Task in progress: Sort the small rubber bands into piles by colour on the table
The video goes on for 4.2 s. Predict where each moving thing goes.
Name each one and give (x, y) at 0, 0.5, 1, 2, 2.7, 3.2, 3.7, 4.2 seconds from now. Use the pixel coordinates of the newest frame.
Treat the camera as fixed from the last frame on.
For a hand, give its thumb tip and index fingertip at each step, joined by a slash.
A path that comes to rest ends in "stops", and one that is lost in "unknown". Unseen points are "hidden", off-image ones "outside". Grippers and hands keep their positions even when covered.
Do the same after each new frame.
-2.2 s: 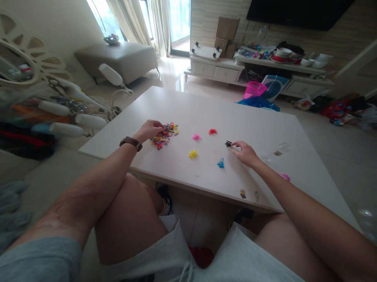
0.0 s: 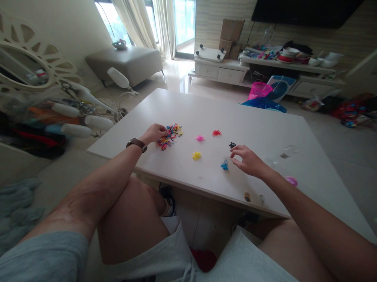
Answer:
small blue rubber band: hidden hidden (213, 156) (226, 164) (227, 162) hidden hidden hidden
left hand: (172, 135)/(167, 136) (177, 137)/(175, 136) (214, 157)/(213, 156) (191, 138)/(190, 137) (193, 137)/(194, 134) (171, 141)/(172, 138) stops
right hand: (232, 159)/(231, 161) (231, 160)/(230, 162) (219, 172)/(211, 163) (228, 167)/(226, 169) (231, 166)/(228, 167) (232, 168)/(230, 171) (231, 170)/(230, 172) (231, 171)/(229, 173)

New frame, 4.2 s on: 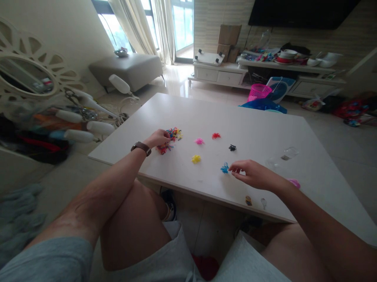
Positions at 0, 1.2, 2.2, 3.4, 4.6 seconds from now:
small black rubber band: hidden (215, 161) (219, 155) (232, 148) hidden
left hand: (171, 144)/(170, 142) (212, 160)/(214, 161) (210, 156)/(210, 157) (176, 137)/(174, 136) (176, 143)/(174, 142)
right hand: (232, 174)/(230, 176) (221, 174)/(213, 166) (223, 162)/(217, 157) (234, 157)/(231, 147) (232, 159)/(229, 157)

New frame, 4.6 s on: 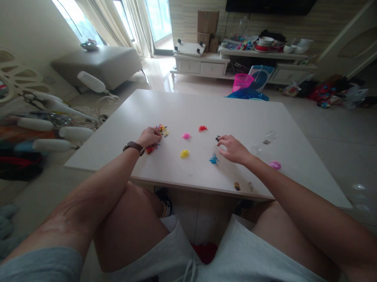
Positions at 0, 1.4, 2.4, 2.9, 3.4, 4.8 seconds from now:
small pink rubber band: hidden (201, 147) (202, 147) (203, 147) (209, 139) (189, 134)
left hand: (163, 140)/(161, 139) (202, 149)/(200, 146) (184, 135)/(182, 135) (188, 136)/(185, 134) (174, 129)/(173, 131) (161, 127)/(164, 127)
right hand: (219, 149)/(217, 148) (207, 157)/(199, 150) (209, 155)/(201, 149) (210, 156)/(202, 150) (214, 149)/(209, 142) (192, 134)/(187, 131)

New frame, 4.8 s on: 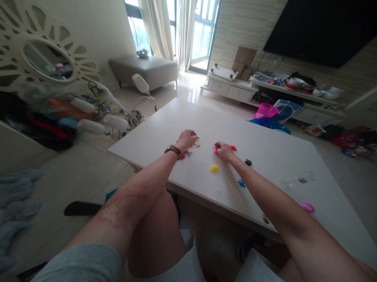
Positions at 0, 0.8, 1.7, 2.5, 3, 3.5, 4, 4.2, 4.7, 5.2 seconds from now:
small red rubber band: hidden hidden (224, 159) (236, 154) (232, 148) hidden hidden hidden hidden hidden
left hand: (195, 137)/(197, 137) (188, 149)/(191, 147) (225, 159)/(221, 159) (209, 144)/(210, 143) (188, 147)/(190, 147) (186, 156)/(187, 154) (187, 151)/(187, 151) (188, 151)/(189, 149) stops
right hand: (219, 150)/(214, 146) (243, 166)/(239, 167) (245, 179)/(236, 170) (237, 163)/(233, 157) (233, 151)/(230, 148) (249, 165)/(243, 159) (259, 175)/(252, 170) (259, 176)/(253, 172) (256, 179)/(251, 177) (255, 180)/(250, 179)

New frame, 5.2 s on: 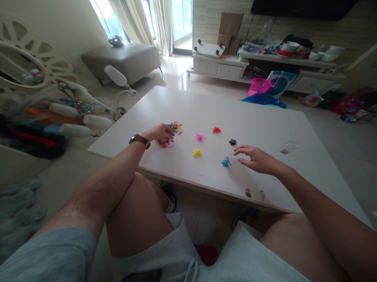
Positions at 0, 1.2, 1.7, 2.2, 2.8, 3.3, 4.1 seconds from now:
left hand: (173, 138)/(173, 138) (197, 151)/(195, 150) (197, 153)/(195, 151) (197, 149)/(197, 150) (198, 149)/(198, 150) (196, 150)/(197, 150) (197, 147)/(198, 147)
right hand: (237, 159)/(233, 158) (229, 169)/(222, 166) (229, 170)/(223, 168) (229, 170)/(223, 169) stops

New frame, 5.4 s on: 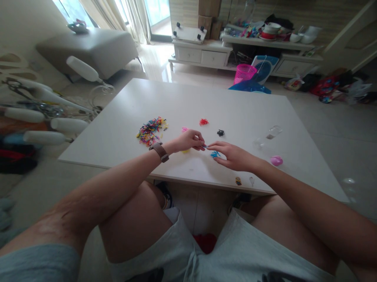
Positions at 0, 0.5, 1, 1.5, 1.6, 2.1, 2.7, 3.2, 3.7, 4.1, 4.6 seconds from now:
small blue rubber band: (206, 147) (208, 145) (213, 149) (215, 150) (215, 150) hidden hidden hidden hidden hidden hidden
small black rubber band: hidden hidden hidden hidden hidden hidden hidden (165, 121) (187, 134) (209, 149) (214, 139)
left hand: (208, 143)/(202, 143) (185, 128)/(183, 126) (183, 123)/(183, 125) (175, 122)/(176, 122) (171, 123)/(173, 121) (163, 131)/(166, 129) (161, 132)/(163, 130) (163, 127)/(164, 126) (186, 135)/(185, 131) (209, 153)/(210, 146) (200, 147)/(201, 142)
right hand: (214, 158)/(204, 151) (217, 156)/(208, 151) (221, 156)/(214, 154) (223, 160)/(217, 157) (224, 160)/(217, 157) (224, 159)/(217, 157) (224, 160)/(217, 157) (223, 160)/(216, 158) (217, 157)/(209, 150) (210, 151)/(210, 152) (218, 141)/(218, 143)

